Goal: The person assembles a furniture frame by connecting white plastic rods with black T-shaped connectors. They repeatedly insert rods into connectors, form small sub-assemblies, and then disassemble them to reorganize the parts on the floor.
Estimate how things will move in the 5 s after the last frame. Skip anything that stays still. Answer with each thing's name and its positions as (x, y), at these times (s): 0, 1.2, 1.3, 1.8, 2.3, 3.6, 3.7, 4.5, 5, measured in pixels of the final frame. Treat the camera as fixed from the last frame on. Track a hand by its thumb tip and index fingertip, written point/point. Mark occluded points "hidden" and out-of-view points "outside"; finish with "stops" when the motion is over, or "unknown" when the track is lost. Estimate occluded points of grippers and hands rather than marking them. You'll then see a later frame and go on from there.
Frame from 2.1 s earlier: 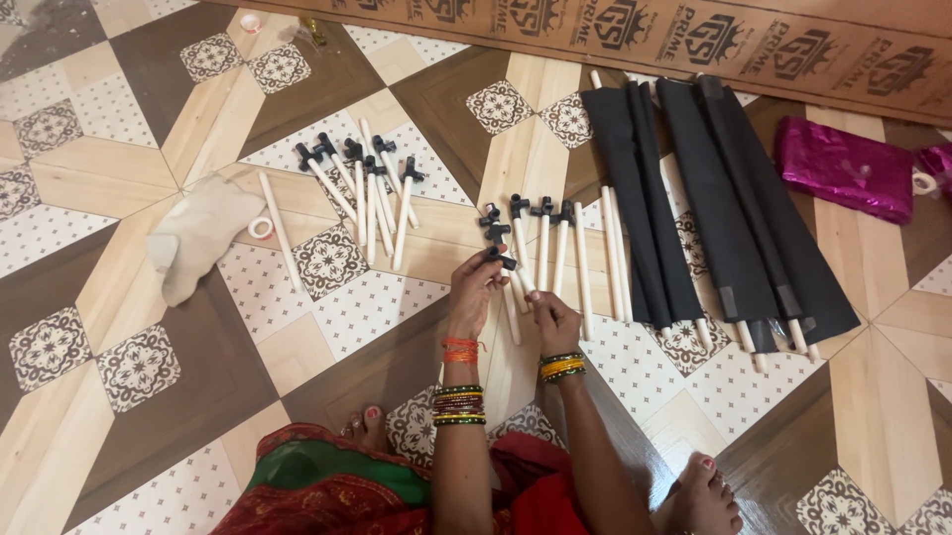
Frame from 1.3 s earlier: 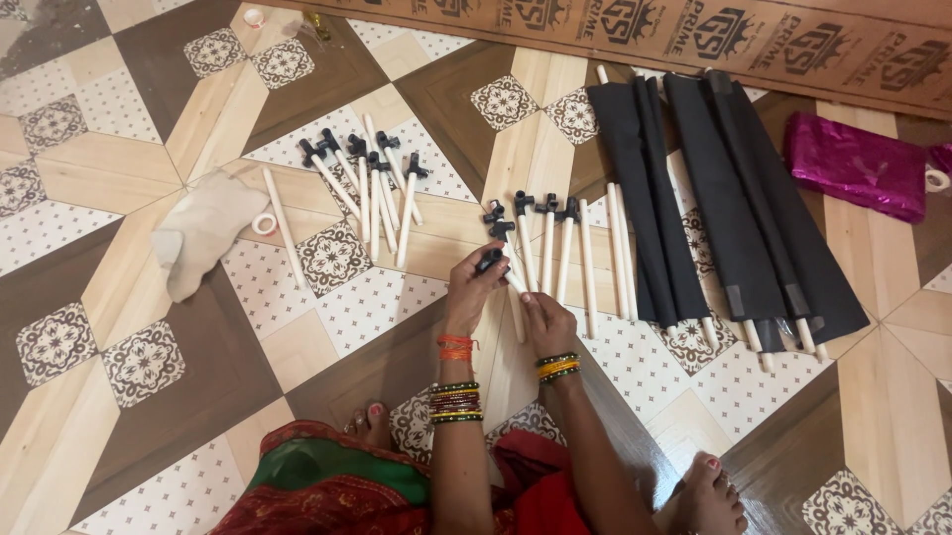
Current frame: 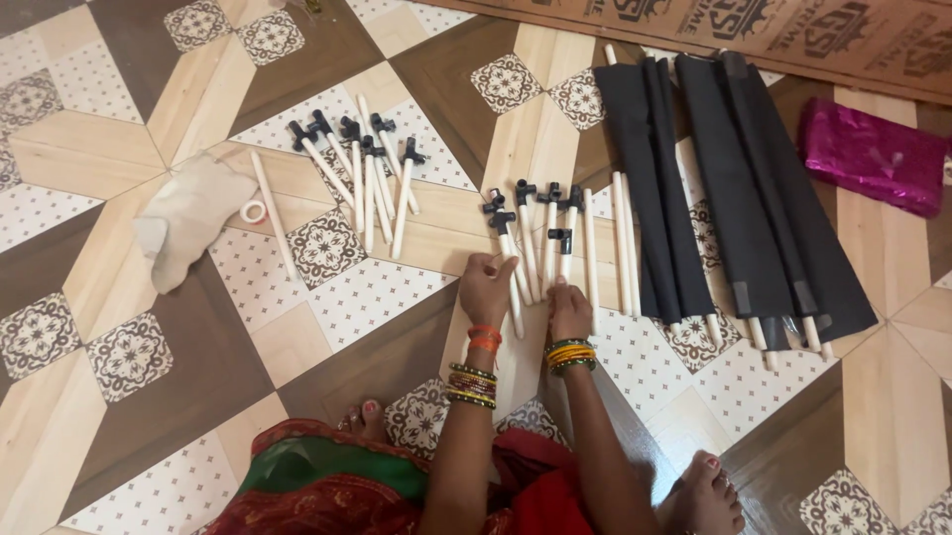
white rod with black connector: (565, 265) (571, 257) (575, 254) (601, 251) (590, 245) (594, 236) (592, 234) (597, 241) (599, 246)
white rod with black connector: (510, 278) (557, 258) (560, 257) (589, 254) (584, 246) (583, 241) (581, 239) (586, 246) (590, 248)
white rod with black connector: (513, 253) (513, 253) (513, 253) (506, 235) (492, 245) (507, 244) (505, 242) (520, 238) (539, 241)
white rod with black connector: (528, 242) (528, 242) (528, 242) (514, 226) (501, 236) (517, 240) (517, 241) (533, 237) (549, 236)
white rod with black connector: (550, 242) (550, 242) (550, 242) (543, 235) (523, 235) (538, 239) (538, 239) (549, 236) (564, 235)
left hand: (512, 261)/(492, 263) (554, 271)/(554, 272) (551, 269)/(552, 268) (546, 274)/(532, 249) (533, 275)/(515, 255) (531, 276)/(519, 254) (532, 275)/(518, 254) (539, 276)/(523, 256) (523, 264)/(505, 236)
right hand: (560, 276)/(549, 295) (563, 280)/(565, 269) (564, 280)/(571, 264) (589, 277)/(605, 263) (586, 263)/(595, 259) (562, 275)/(576, 251) (561, 275)/(576, 252) (548, 282)/(556, 260) (543, 287)/(553, 259)

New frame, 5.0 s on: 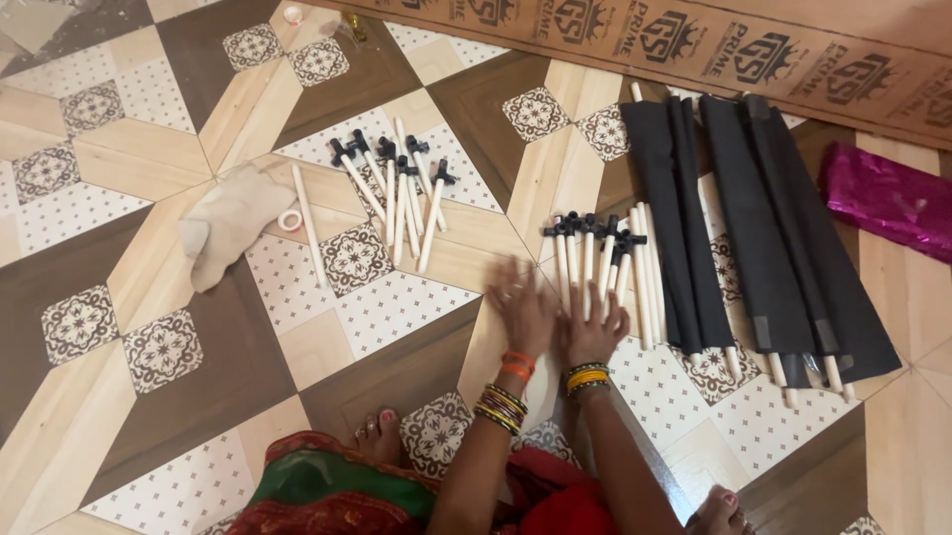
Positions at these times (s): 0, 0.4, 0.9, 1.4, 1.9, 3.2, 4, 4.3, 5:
white rod with black connector: (622, 275) (620, 278) (620, 282) (627, 290) (643, 304) (650, 318) stops
white rod with black connector: (613, 276) (611, 283) (610, 287) (614, 291) (635, 302) (636, 326) stops
white rod with black connector: (562, 267) (562, 266) (562, 270) (568, 269) (588, 271) (600, 284) stops
white rod with black connector: (573, 263) (573, 262) (573, 265) (579, 266) (598, 269) (610, 281) stops
white rod with black connector: (588, 263) (588, 263) (587, 266) (593, 267) (612, 269) (622, 285) stops
white rod with black connector: (605, 265) (605, 258) (605, 264) (610, 271) (627, 281) (637, 294) stops
bunch of white rods with black connectors: (394, 193) (395, 188) (402, 178) (416, 180) (464, 251) (472, 271) stops
white rod with black connector: (433, 218) (438, 196) (435, 196) (444, 206) (498, 285) (528, 286) (548, 289) (553, 285) (528, 290)
left hand: (546, 288)/(529, 260) (454, 209)/(397, 190) (445, 211)/(418, 183) (446, 221)/(422, 199) (507, 294)/(473, 271) (469, 295)/(460, 295) (517, 288)/(502, 282) (515, 290)/(505, 289) (473, 278)/(461, 274)
right hand: (564, 313)/(576, 286) (549, 321)/(559, 295) (545, 324)/(560, 296) (545, 323)/(564, 293) (554, 313)/(583, 289) (529, 303)/(536, 298) (542, 307)/(542, 289) (547, 307)/(556, 291) (524, 304)/(537, 280)

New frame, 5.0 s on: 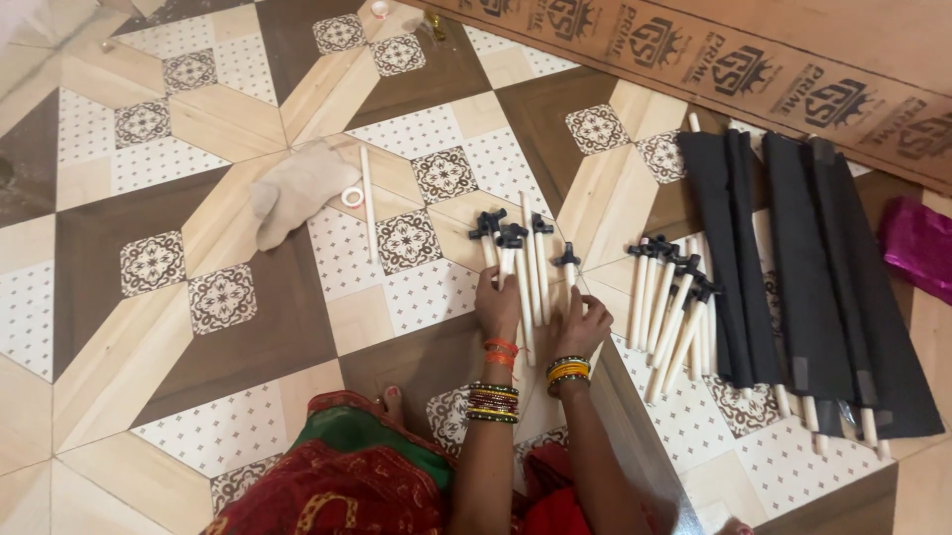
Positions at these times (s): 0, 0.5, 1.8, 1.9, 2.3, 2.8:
white rod with black connector: (571, 293) (575, 319) stops
white rod with black connector: (509, 263) (510, 271) (641, 227) (640, 223) (633, 215) (612, 209)
left hand: (512, 276)/(500, 271) (492, 259)/(491, 256) (570, 263)/(575, 297) (572, 261)/(582, 290) (560, 254)/(581, 272) (565, 256)/(584, 249)
right hand: (557, 310)/(574, 289) (506, 299)/(513, 298) (610, 250)/(608, 229) (606, 251)/(603, 234) (603, 242)/(598, 234) (595, 242)/(596, 225)

